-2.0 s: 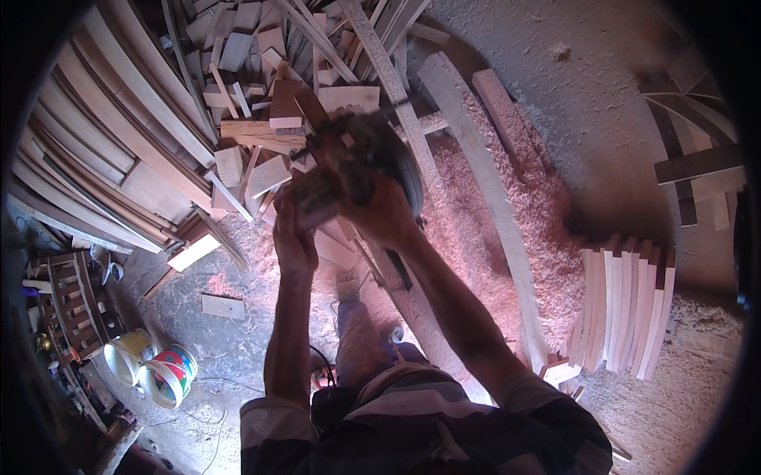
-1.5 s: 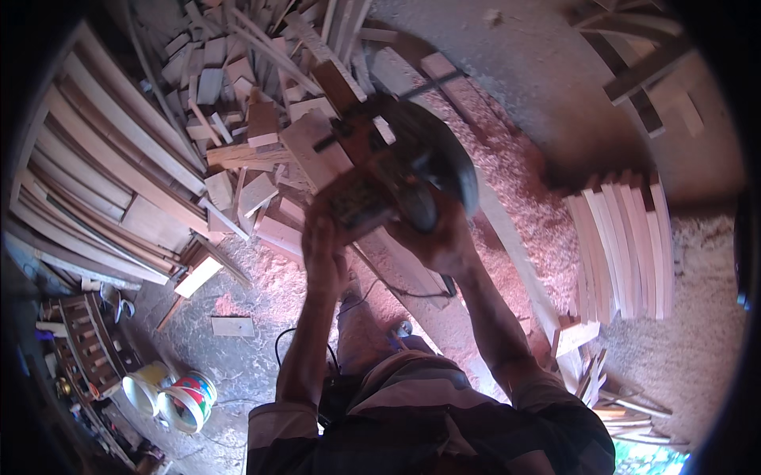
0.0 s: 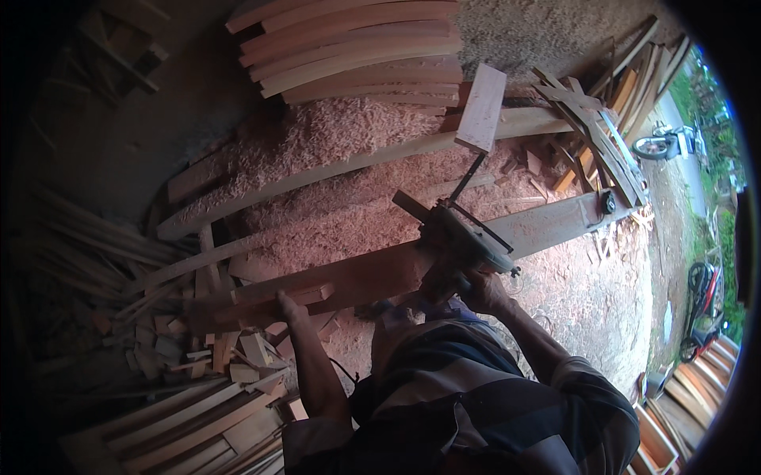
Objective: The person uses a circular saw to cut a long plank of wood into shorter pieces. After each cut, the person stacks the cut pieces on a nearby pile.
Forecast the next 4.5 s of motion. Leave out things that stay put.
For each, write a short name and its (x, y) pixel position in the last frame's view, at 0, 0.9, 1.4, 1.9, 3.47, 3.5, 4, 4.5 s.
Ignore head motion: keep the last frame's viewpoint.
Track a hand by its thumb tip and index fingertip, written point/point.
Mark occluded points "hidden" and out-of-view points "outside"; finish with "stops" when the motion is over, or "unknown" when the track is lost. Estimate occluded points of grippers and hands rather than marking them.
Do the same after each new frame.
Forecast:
circular saw: (461, 243) (456, 246) (463, 245) (458, 253) (459, 245) (457, 245) (454, 247) (448, 253)
short reddish wooden board: (276, 305) (279, 331) stops
short reddish wooden board: (480, 107) (480, 107) (480, 107) (476, 102) (296, 300) (296, 299) (279, 298) (279, 299)
left hand: (279, 285)/(279, 292) (253, 336)/(248, 347) (385, 121)/(360, 103) (480, 148)/(460, 109) (310, 290)/(291, 300) (308, 289)/(290, 301) (279, 286)/(267, 303) (276, 287)/(264, 301)
right hand: (461, 283)/(457, 266) (468, 281)/(469, 266) (447, 296)/(444, 263) (440, 293)/(438, 264) (468, 282)/(466, 259) stops

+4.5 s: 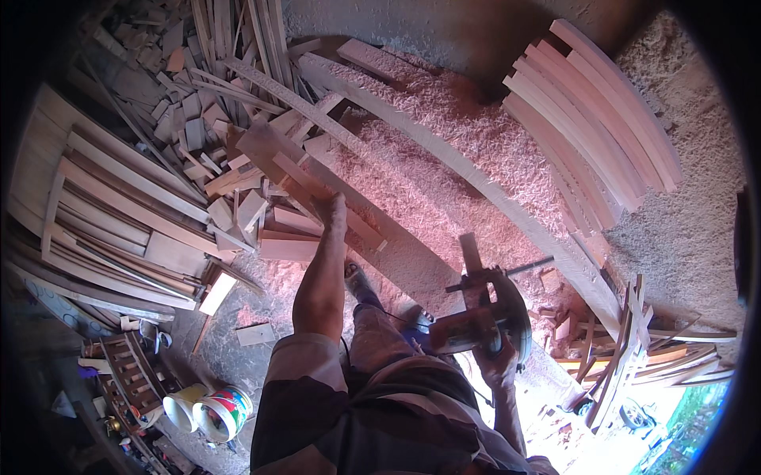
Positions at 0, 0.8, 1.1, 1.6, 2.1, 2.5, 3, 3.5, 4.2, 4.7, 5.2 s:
circular saw: (487, 316) (393, 280) (394, 275) (392, 271) (378, 261) (365, 247) (351, 235) (336, 221) (320, 208) (304, 194) (293, 184)
short reddish wooden board: (329, 202) (323, 204) (324, 198) (326, 198) (322, 196) (322, 201) (320, 199) (314, 191) (307, 182) hidden hidden
left hand: (341, 192)/(317, 189) (340, 220)/(347, 198) (340, 214)/(346, 202) (336, 215)/(346, 200) (329, 210)/(341, 195) (317, 202)/(327, 185) (309, 204)/(322, 181) (298, 191)/(308, 168) (289, 193)/(301, 162) (255, 219)/(265, 218) (257, 232)/(268, 222)
right hand: (474, 348)/(486, 333) (402, 319)/(403, 287) (395, 319)/(400, 286) (397, 316)/(398, 283) (386, 305)/(387, 272) (369, 294)/(369, 254) (356, 279)/(357, 248) (337, 264)/(341, 232) (319, 248)/(322, 219) (301, 232)/(308, 206) (282, 217)/(291, 192)

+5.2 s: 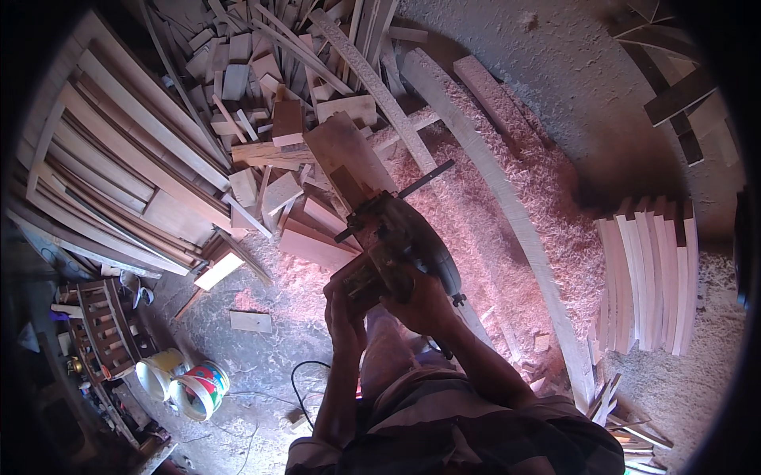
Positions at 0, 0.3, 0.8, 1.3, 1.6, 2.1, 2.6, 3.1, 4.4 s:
circular saw: (395, 249) (387, 235) (376, 224) (363, 205) (341, 174) (397, 173) (529, 372) (522, 397) (510, 392)
short reddish wooden board: hidden hidden hidden hidden hidden hidden (416, 258) (419, 284) (410, 273)
left hand: (333, 291)/(344, 276) (323, 279)/(334, 265) (314, 265)/(326, 249) (299, 242)/(313, 228) (275, 210)/(287, 195) (295, 233)/(318, 198) (430, 251)/(386, 230) (428, 288)/(411, 262) (402, 271)/(389, 269)
right hand: (383, 300)/(393, 262) (374, 286)/(385, 246) (365, 270)/(374, 237) (347, 246)/(355, 214) (318, 206)/(326, 178) (385, 229)/(397, 180) (509, 396)/(525, 376) (503, 413)/(515, 404) (486, 414)/(502, 398)

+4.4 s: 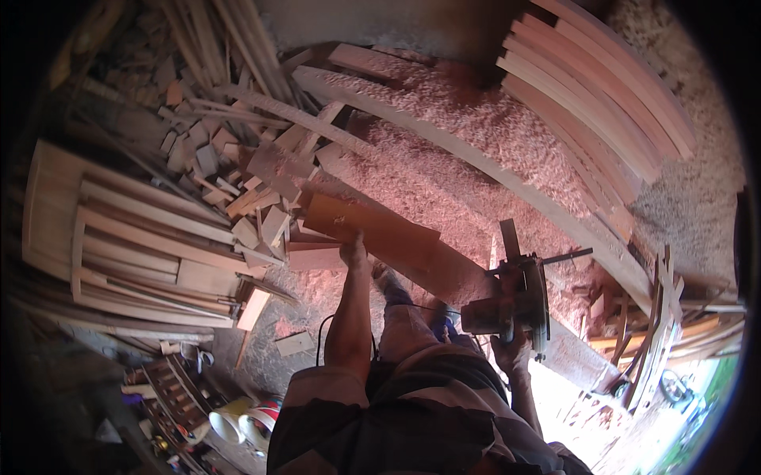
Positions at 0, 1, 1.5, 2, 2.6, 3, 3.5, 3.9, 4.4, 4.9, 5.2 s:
circular saw: (514, 303) (515, 297) (498, 293) (409, 285) (405, 277) (400, 273) (381, 260) (361, 245) (342, 230) (328, 221) (316, 215)
short reddish wooden board: (370, 230) (346, 209) (347, 212) (334, 210) (340, 205) (338, 205) (340, 209) (335, 208) (327, 200) (322, 196) hidden
left hand: (357, 229)/(353, 235) (363, 208)/(337, 207) (342, 215)/(318, 205) (358, 260)/(357, 211) (361, 243)/(363, 209) (354, 241)/(362, 207) (340, 231)/(348, 201) (326, 216)/(332, 190) (313, 212)/(318, 182) (305, 210)/(311, 177) (298, 201)/(286, 173)
right hand: (495, 337)/(507, 314) (502, 332)/(513, 315) (494, 331)/(502, 312) (423, 325)/(421, 293) (407, 322)/(409, 287) (410, 318)/(408, 284) (392, 303)/(389, 269) (373, 287)/(369, 255) (350, 273)/(349, 239) (333, 261)/(333, 229) (320, 250)/(323, 225)

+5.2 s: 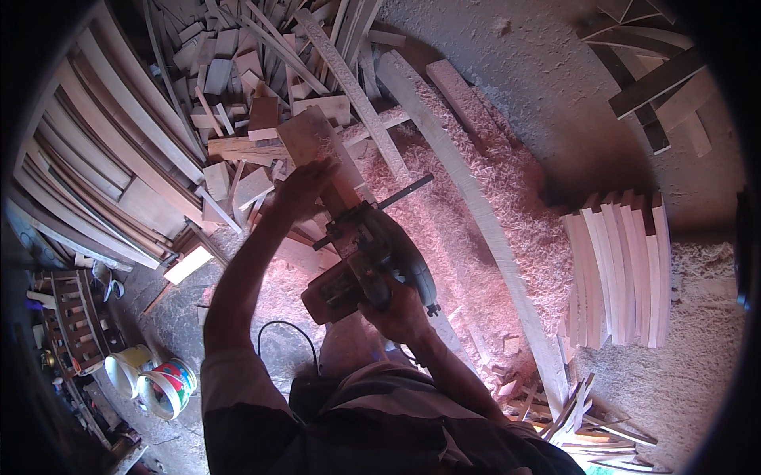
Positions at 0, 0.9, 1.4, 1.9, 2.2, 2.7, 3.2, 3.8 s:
circular saw: (369, 260) (350, 222) (336, 204) (333, 191) (320, 180) (282, 129) (422, 226) (491, 396)
left hand: (324, 205)/(330, 169) (285, 259)/(301, 247) (273, 241)/(290, 228) (266, 225)/(283, 215) (255, 212)/(276, 200) (222, 173)/(234, 156) (332, 258)/(343, 233) (440, 405)/(460, 374)
right hand: (361, 305)/(371, 273) (336, 267)/(346, 234) (321, 248)/(331, 215) (310, 231)/(319, 197) (297, 209)/(304, 179) (267, 160)/(268, 128) (403, 278)/(421, 236) (470, 409)/(484, 399)

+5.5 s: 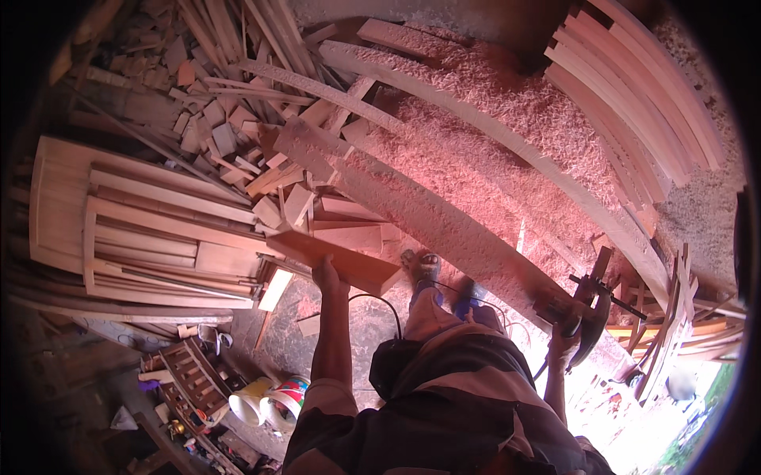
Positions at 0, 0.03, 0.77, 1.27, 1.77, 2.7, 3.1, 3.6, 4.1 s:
circular saw: (580, 311) (580, 311) (579, 313) (583, 314) (580, 318) (582, 315) (583, 310) (581, 305) (570, 291)
short reddish wooden board: (334, 261) (334, 261) hidden hidden hidden (350, 212) stops
short reddish wooden board: (675, 74) (675, 74) (675, 74) (675, 74) (674, 77) (435, 214) (425, 221) (410, 217) (397, 198)
left hand: (330, 252)/(325, 247) (328, 250)/(322, 247) (436, 134)/(431, 128) (655, 46)/(630, 57) (663, 59)/(651, 59) (418, 214)/(419, 213) (454, 236)/(406, 229) (446, 226)/(409, 220) (418, 199)/(389, 195)
right hand: (556, 324)/(573, 316) (556, 325)/(573, 316) (548, 317)/(558, 311) (551, 314)/(560, 307) (544, 320)/(564, 306) (551, 322)/(569, 311) (553, 318)/(569, 308) (567, 322)/(580, 307) (568, 314)/(578, 296)

